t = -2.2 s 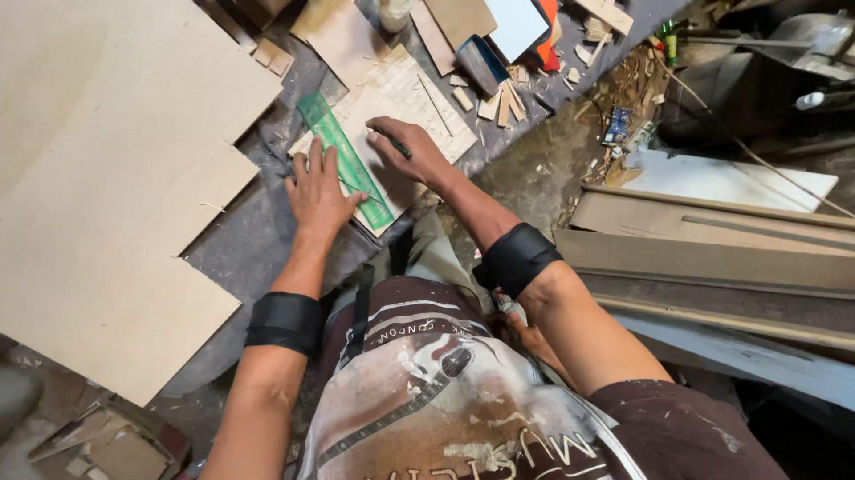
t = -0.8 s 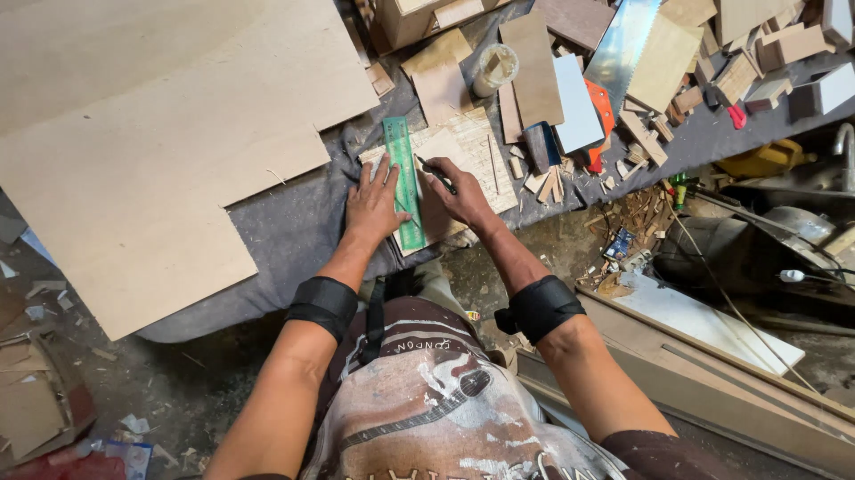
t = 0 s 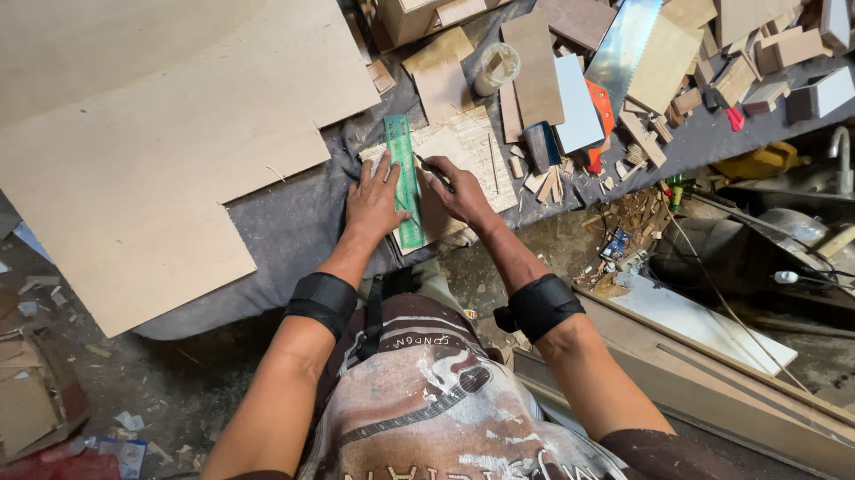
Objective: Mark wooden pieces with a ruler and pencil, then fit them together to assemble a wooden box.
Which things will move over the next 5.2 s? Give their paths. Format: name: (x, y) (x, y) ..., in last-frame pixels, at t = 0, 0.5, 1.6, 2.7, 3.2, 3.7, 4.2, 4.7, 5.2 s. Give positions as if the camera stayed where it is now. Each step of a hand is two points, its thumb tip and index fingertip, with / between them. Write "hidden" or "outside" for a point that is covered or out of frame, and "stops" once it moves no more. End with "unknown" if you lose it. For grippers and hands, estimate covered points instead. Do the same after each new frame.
dark pencil: (434, 172) (434, 171) (438, 171) (436, 172) (437, 200) (442, 216) (442, 221) (438, 169) (471, 149)
right hand: (427, 178)/(427, 162) (426, 177)/(426, 162) (430, 175)/(429, 163) (429, 178)/(427, 163) (427, 204)/(426, 195) (434, 220)/(431, 214) (436, 227)/(432, 219) (428, 171)/(427, 167) (474, 161)/(465, 134)

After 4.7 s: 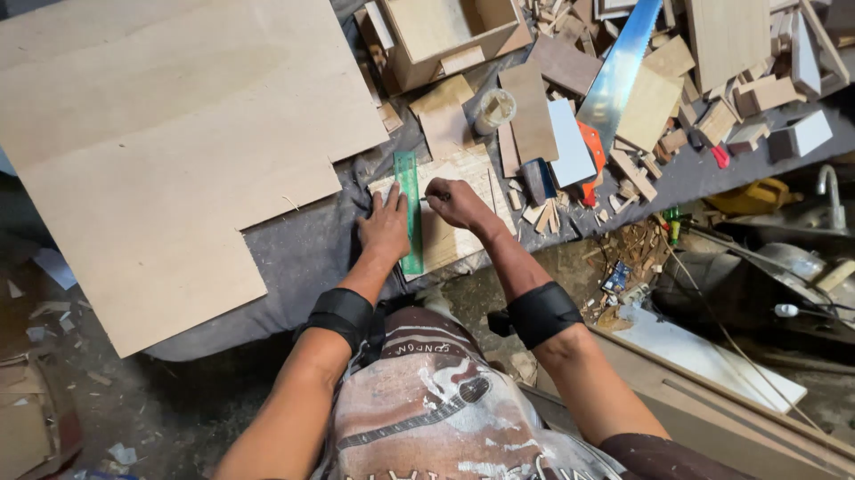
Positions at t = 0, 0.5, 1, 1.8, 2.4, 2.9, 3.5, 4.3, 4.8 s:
green plastic ruler: (409, 213) (413, 210) (392, 208) (408, 210) (411, 210) (412, 210) (414, 207) (424, 206) (423, 203)
dark pencil: (437, 197) (468, 180) (448, 179) (445, 184) (447, 180) (445, 179) (444, 178) (444, 195) (448, 198)
left hand: (399, 244)/(403, 194) (414, 234)/(406, 202) (416, 229)/(391, 208) (437, 247)/(401, 214) (442, 247)/(405, 207) (455, 250)/(412, 218) (449, 240)/(424, 224) (438, 252)/(427, 219) (440, 249)/(429, 216)
right hand: (428, 199)/(427, 196) (471, 192)/(463, 166) (461, 238)/(443, 184) (469, 248)/(440, 187) (474, 232)/(442, 186) (471, 235)/(442, 185) (464, 231)/(441, 183) (447, 253)/(441, 201) (453, 250)/(446, 203)

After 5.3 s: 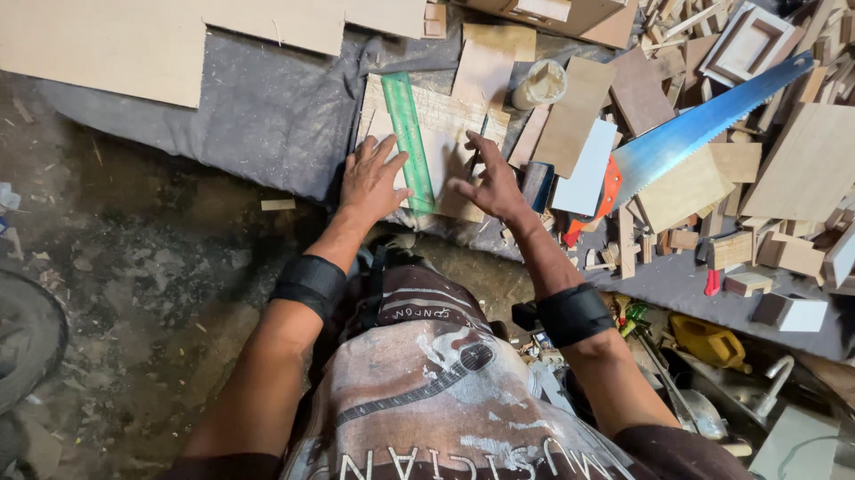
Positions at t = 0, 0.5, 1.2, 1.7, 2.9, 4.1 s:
dark pencil: (478, 144) (475, 166) (440, 144) (445, 143) (443, 141) (450, 132)
right hand: (454, 182)/(470, 130) (469, 174)/(466, 155) (435, 147)/(433, 132) (440, 145)/(437, 131) (436, 143)/(435, 129) (445, 136)/(442, 123)

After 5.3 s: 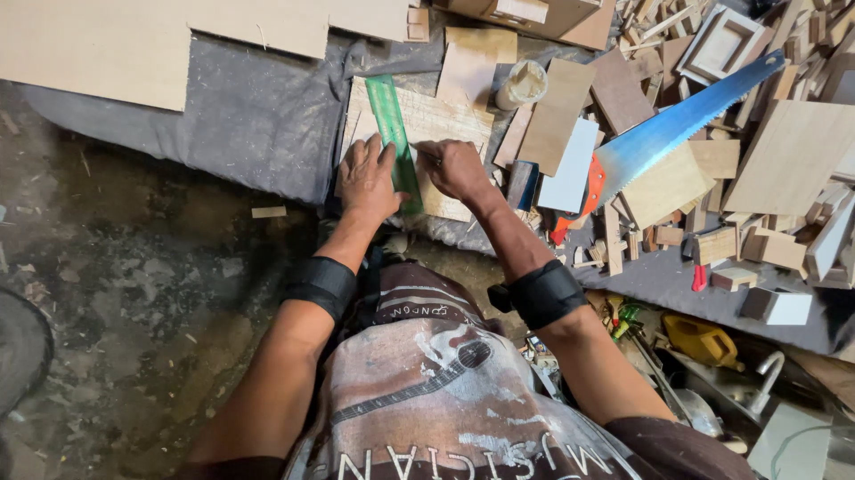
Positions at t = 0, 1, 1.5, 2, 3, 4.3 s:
green plastic ruler: (394, 145) (392, 141) (393, 140) (394, 141) (396, 147) (455, 172)
dark pencil: (429, 151) (443, 201) (440, 201) (428, 176) (455, 134) (486, 146)
left hand: (404, 198)/(390, 144) (404, 195)/(387, 140) (403, 198)/(390, 140) (401, 197)/(390, 142) (380, 184)/(383, 144) (332, 192)/(367, 136)
right hand: (424, 158)/(416, 144) (442, 204)/(438, 198) (439, 204)/(436, 197) (427, 176)/(424, 169) (455, 146)/(464, 137) (446, 222)/(474, 199)

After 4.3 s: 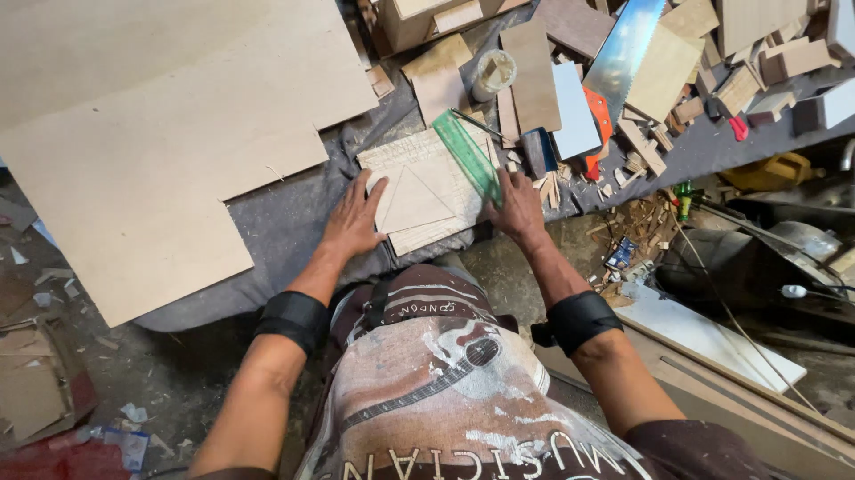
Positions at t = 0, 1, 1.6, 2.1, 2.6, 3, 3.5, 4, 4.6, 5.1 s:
small plywood panel with pencil lines: (414, 193) (435, 168) outside outside outside outside outside outside outside outside
left hand: (384, 239)/(383, 178) (382, 162)/(382, 155) (386, 188)/(355, 138) (408, 105)/(394, 85) (431, 59)/(417, 30) (424, 55)/(420, 40) (423, 49)/(420, 28) stops
right hand: (488, 204)/(499, 171) (474, 171)/(478, 183) (504, 11)/(498, 28) outside outside outside outside outside outside outside

